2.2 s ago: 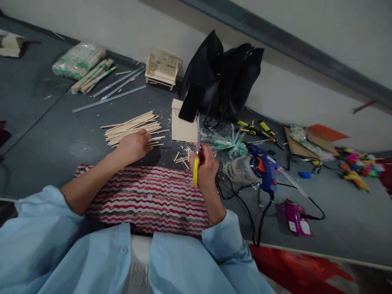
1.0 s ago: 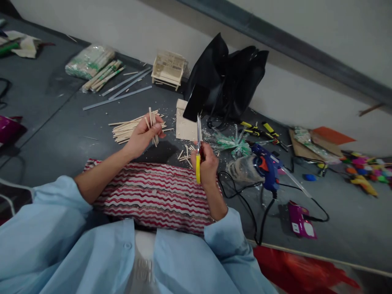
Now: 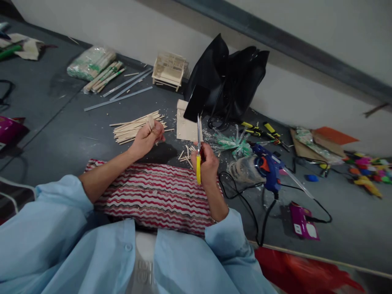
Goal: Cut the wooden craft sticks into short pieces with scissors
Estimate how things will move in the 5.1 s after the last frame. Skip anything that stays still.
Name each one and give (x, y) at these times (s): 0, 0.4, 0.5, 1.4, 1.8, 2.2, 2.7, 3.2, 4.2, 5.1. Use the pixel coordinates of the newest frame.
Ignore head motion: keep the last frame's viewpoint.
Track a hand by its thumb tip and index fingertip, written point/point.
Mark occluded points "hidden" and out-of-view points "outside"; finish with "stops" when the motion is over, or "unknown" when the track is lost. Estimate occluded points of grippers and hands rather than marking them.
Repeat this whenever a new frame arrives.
scissors with yellow and red handles: (200, 149) (199, 149) (199, 149) (199, 149) (201, 149) (207, 148) (208, 147) (201, 150) (178, 170) (178, 170)
small bunch of wooden sticks: (152, 127) (151, 129) (152, 129) hidden hidden hidden (150, 136) (146, 135) (154, 124) (154, 124)
large bundle of wooden sticks: (137, 127) (137, 127) (137, 127) (133, 120) (132, 109) stops
left hand: (164, 125)/(162, 133) (165, 126)/(165, 134) (165, 126)/(165, 136) (142, 125)/(133, 119) (137, 112)/(132, 109) (141, 115)/(135, 107) (153, 136)/(153, 134) (154, 136)/(149, 130) (178, 114)/(183, 109) (181, 116)/(189, 109)
right hand: (194, 152)/(194, 143) (194, 152)/(194, 143) (194, 152)/(194, 143) (194, 152)/(194, 143) (196, 151)/(196, 143) (201, 149)/(201, 142) (201, 149)/(201, 142) (197, 151)/(197, 143) (202, 126)/(208, 115) (199, 122)/(202, 110)

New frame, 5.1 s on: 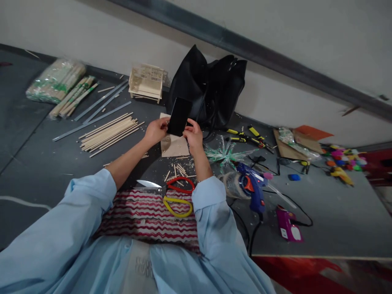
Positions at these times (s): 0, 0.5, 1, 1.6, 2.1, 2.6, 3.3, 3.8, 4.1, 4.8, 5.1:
left hand: (165, 128)/(172, 120) (165, 127)/(169, 120) (154, 140)/(156, 135) (143, 158)/(142, 148) (135, 161)/(135, 154) (134, 158)/(134, 157) (133, 155)/(133, 156) (132, 155)/(132, 156) (133, 152)/(134, 151) (140, 155)/(141, 154) (142, 155)/(144, 153)
right hand: (184, 133)/(185, 119) (187, 134)/(188, 120) (186, 143)/(177, 130) (188, 137)/(182, 120) (187, 136)/(181, 121) (185, 135)/(179, 120) (185, 135)/(178, 121) (185, 136)/(178, 121) (185, 135)/(179, 120) (178, 153)/(173, 142) (172, 154)/(166, 143)

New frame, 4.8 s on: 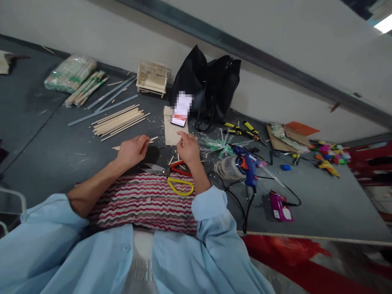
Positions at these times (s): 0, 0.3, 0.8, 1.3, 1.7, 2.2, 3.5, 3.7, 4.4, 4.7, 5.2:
scissors with yellow and red handles: (168, 173) (168, 173) (168, 173) (168, 173) (168, 173) (167, 172) (171, 158) (174, 154) (178, 150) (178, 149) (180, 147)
pair of wooden sticks: hidden hidden hidden hidden hidden hidden hidden hidden (125, 132) (123, 129) (132, 123)
left hand: (147, 142)/(147, 142) (150, 141)/(150, 140) (155, 147)/(154, 145) (143, 139)/(140, 138) (136, 142)/(135, 139) (135, 140)/(134, 140) (121, 127)/(121, 129) (123, 130)/(122, 131) (121, 137)/(120, 135) (120, 136)/(119, 130) (132, 130)/(135, 134)
right hand: (182, 142)/(177, 133) (176, 141)/(171, 132) (162, 148)/(158, 145) (164, 145)/(161, 138) (172, 151)/(168, 145) (174, 175)/(168, 159) (175, 164)/(173, 153) (174, 161)/(173, 150) (175, 154)/(173, 145) (175, 153)/(174, 143) (176, 152)/(177, 139)

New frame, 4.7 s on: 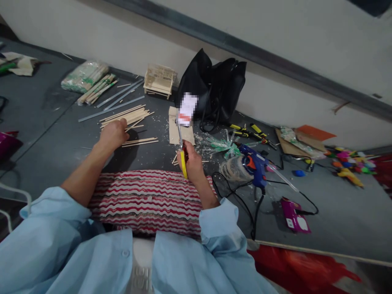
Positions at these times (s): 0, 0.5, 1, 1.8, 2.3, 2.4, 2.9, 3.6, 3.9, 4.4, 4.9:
scissors with yellow and red handles: (182, 147) (184, 145) (180, 150) (168, 153) (167, 153) (167, 153) (167, 153) (186, 146) (184, 148) (182, 150) (182, 151)
pair of wooden sticks: (129, 127) (138, 120) (155, 133) (158, 133) (157, 133) (157, 133) (158, 134) (157, 124) (159, 131) (164, 137) (167, 139)
left hand: (126, 134)/(125, 129) (137, 126)/(140, 130) (159, 128)/(163, 129) (163, 134)/(166, 135) (164, 135)/(165, 137) (164, 136)/(165, 137) (163, 134)/(166, 138) (163, 128)/(161, 138) (166, 130)/(160, 143) (164, 139)/(160, 145) (165, 141)/(159, 145)
right hand: (179, 152)/(178, 141) (180, 150)/(181, 138) (165, 159)/(175, 143) (163, 159)/(168, 146) (162, 161)/(167, 148) (162, 161)/(167, 148) (162, 161)/(167, 148) (176, 150)/(182, 142) (176, 152)/(179, 144) (174, 154)/(176, 146) (176, 155)/(175, 150)

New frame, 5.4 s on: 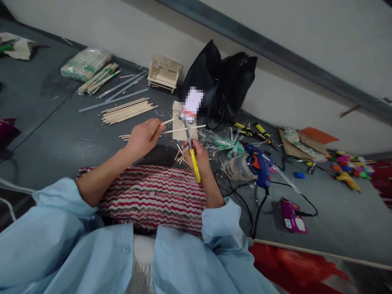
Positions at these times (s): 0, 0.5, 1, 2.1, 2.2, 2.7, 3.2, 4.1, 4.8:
scissors with yellow and red handles: (190, 145) (185, 147) (184, 148) (182, 149) (182, 149) (182, 150) (181, 150) (191, 147) (202, 142)
pair of wooden sticks: (165, 131) (168, 134) (167, 135) (166, 137) (166, 137) (166, 138) (166, 139) (162, 144) (158, 140)
left hand: (165, 128)/(163, 133) (167, 135)/(170, 133) (168, 138)/(170, 137) (169, 138)/(170, 136) (169, 138)/(170, 136) (169, 138)/(170, 137) (166, 140)/(170, 138) (168, 145)/(164, 145) (171, 142)/(163, 147)
right hand: (183, 150)/(182, 147) (179, 151)/(179, 148) (180, 155)/(178, 148) (179, 159)/(177, 149) (179, 159)/(177, 148) (179, 160)/(177, 150) (179, 162)/(176, 149) (182, 146)/(186, 140) (192, 144)/(193, 139)

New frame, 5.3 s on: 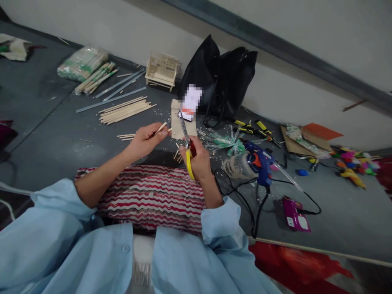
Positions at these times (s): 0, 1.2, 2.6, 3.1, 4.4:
pair of wooden sticks: (155, 134) (153, 137) (152, 138) (153, 137) (139, 129)
left hand: (170, 130)/(169, 136) (171, 138)/(171, 138) (169, 138)/(163, 143) (168, 134)/(168, 141) (142, 126)/(144, 126)
right hand: (181, 147)/(182, 140) (178, 151)/(177, 140) (181, 155)/(177, 142) (182, 151)/(181, 140) (187, 142)/(190, 136)

